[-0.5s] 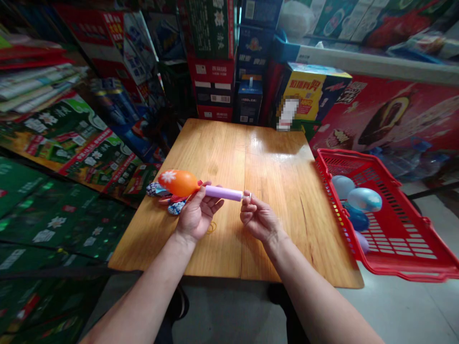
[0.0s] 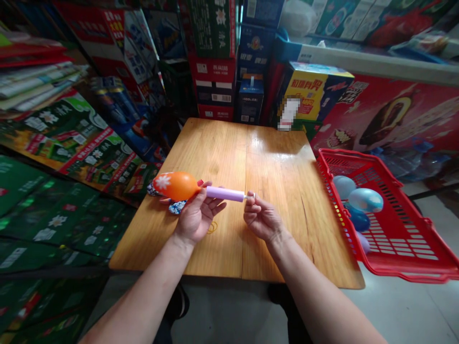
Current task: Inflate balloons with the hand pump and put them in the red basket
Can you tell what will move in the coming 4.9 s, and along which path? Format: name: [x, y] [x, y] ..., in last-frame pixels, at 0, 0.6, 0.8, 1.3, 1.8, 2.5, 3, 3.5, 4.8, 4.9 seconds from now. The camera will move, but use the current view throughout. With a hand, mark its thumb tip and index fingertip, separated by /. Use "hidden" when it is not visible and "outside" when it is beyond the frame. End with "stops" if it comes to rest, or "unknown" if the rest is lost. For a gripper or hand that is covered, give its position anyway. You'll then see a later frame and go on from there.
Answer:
orange balloon with white flower print: [176, 185] [172, 183] [179, 182] [175, 183] [163, 183] [168, 180] [153, 178] [169, 181] [161, 176] [148, 177]
purple hand pump: [224, 194] [220, 192] [224, 193] [222, 194] [209, 188] [217, 192] [205, 184] [218, 192] [210, 189] [203, 184]
left hand: [205, 187]/[209, 182] [200, 186]/[205, 181] [207, 188]/[210, 183] [204, 187]/[210, 183] [189, 181]/[194, 177] [195, 183]/[200, 179] [189, 179]/[193, 177] [196, 184]/[201, 181] [189, 180]/[195, 179] [186, 180]/[192, 178]

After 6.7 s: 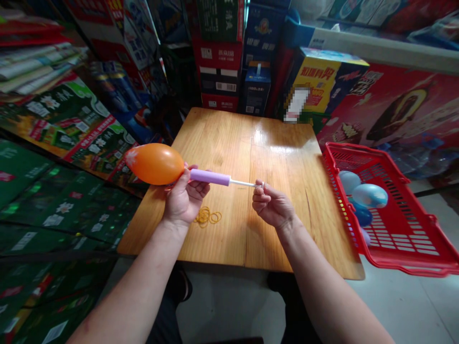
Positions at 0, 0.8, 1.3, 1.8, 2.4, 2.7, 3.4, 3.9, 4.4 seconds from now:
orange balloon with white flower print: [156, 163] [169, 169] [153, 163] [162, 165] [162, 167] [174, 168] [167, 170] [167, 168] [155, 165]
purple hand pump: [210, 177] [222, 184] [210, 176] [214, 180] [216, 181] [224, 187] [224, 186] [223, 186] [214, 177]
left hand: [193, 170]/[197, 168] [202, 176]/[207, 173] [192, 171]/[196, 168] [194, 171]/[199, 170] [195, 172]/[200, 171] [205, 179]/[210, 175] [207, 180]/[211, 176] [201, 176]/[207, 173] [195, 171]/[200, 169]
right hand: [257, 186]/[258, 183] [252, 188]/[252, 186] [260, 185]/[259, 182] [256, 186]/[257, 184] [256, 185]/[257, 183] [249, 189]/[249, 187] [247, 189]/[247, 187] [249, 187]/[250, 186] [256, 184]/[257, 183]

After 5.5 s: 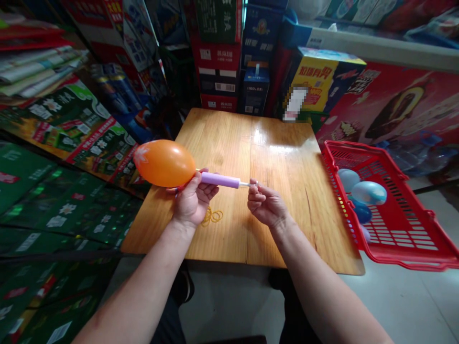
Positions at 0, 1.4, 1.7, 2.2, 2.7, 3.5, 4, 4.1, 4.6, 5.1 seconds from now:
orange balloon with white flower print: [165, 163] [152, 165] [169, 166] [167, 165] [169, 159] [169, 162] [165, 163] [163, 162] [167, 161] [158, 166]
left hand: [200, 172]/[205, 170] [194, 171]/[199, 168] [205, 176]/[210, 174] [207, 177]/[212, 174] [204, 174]/[207, 172] [206, 175]/[211, 173] [205, 177]/[211, 174] [204, 175]/[209, 173] [205, 177]/[211, 175] [199, 173]/[202, 171]
right hand: [255, 183]/[255, 181] [259, 182]/[259, 181] [248, 187]/[247, 185] [249, 187]/[248, 186] [250, 186]/[250, 185] [252, 185]/[250, 183] [248, 188]/[247, 186] [250, 186]/[248, 184] [249, 187]/[247, 186] [254, 184]/[253, 183]

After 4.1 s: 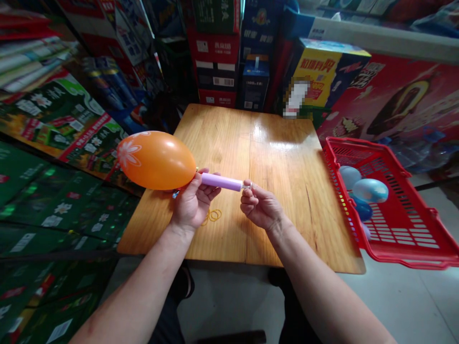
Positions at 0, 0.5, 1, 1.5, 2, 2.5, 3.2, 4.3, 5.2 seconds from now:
orange balloon with white flower print: [157, 161] [162, 160] [152, 165] [146, 161] [151, 157] [158, 162] [151, 155] [135, 161] hidden
purple hand pump: [222, 182] [221, 184] [215, 180] [212, 176] [213, 178] [219, 183] [228, 186] [234, 187] [237, 201]
left hand: [201, 174]/[206, 172] [202, 176]/[208, 173] [196, 171]/[199, 169] [193, 170]/[197, 169] [192, 169]/[197, 168] [200, 174]/[205, 172] [195, 171]/[197, 169] [185, 176]/[187, 174] outside
right hand: [249, 185]/[247, 183] [248, 186]/[246, 185] [253, 183]/[252, 182] [263, 179]/[261, 178] [257, 182]/[255, 181] [246, 187]/[243, 185] [242, 185]/[244, 191] [248, 194]/[250, 186] unknown

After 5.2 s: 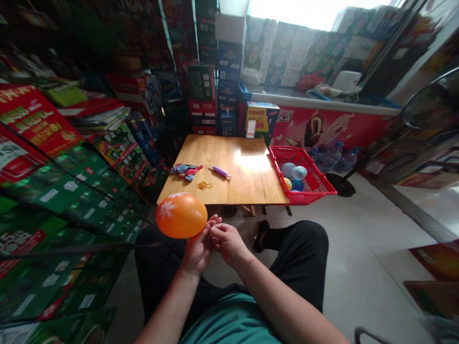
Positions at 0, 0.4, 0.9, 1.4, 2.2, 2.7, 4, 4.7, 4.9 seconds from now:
orange balloon with white flower print: [181, 215] [185, 215] [184, 209] [179, 209] [176, 211] [172, 213] [202, 212] [196, 233] [193, 231]
left hand: [210, 224]/[211, 222] [215, 225]/[217, 221] [212, 217]/[214, 213] [206, 216]/[208, 213] [203, 219]/[206, 215] [200, 218]/[202, 215] [209, 225]/[211, 229] [203, 219]/[202, 213] [199, 217]/[200, 213]
right hand: [209, 227]/[212, 232] [215, 229]/[218, 234] [213, 218]/[212, 225] [208, 219]/[210, 225] [203, 220]/[206, 226] [202, 223]/[202, 224] [209, 211]/[208, 216] [202, 214]/[203, 219] [199, 213]/[200, 219]

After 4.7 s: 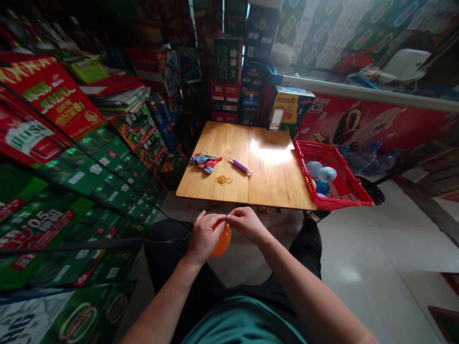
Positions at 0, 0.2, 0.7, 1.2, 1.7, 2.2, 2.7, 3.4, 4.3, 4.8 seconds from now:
orange balloon with white flower print: [221, 240] [217, 236] [209, 235] [209, 232] [219, 224] [227, 235] [223, 236] [223, 237] [223, 229] [225, 230]
yellow rubber band: hidden hidden hidden hidden [221, 190] [225, 201] [220, 204] hidden [221, 204] [223, 206]
left hand: [228, 225]/[228, 219] [223, 222]/[225, 217] [210, 212]/[211, 213] [207, 208]/[209, 211] [212, 197]/[211, 198] [223, 205]/[222, 205] [223, 205]/[216, 202] [226, 210]/[225, 209] [221, 205]/[216, 201] [217, 205]/[213, 200]
right hand: [227, 218]/[228, 224] [223, 216]/[224, 222] [220, 180]/[218, 182] [221, 172]/[220, 174] [217, 184]/[226, 189] [221, 202]/[228, 206] [221, 200]/[224, 207] [221, 205]/[229, 206] [222, 209]/[225, 212] [227, 207]/[232, 210]

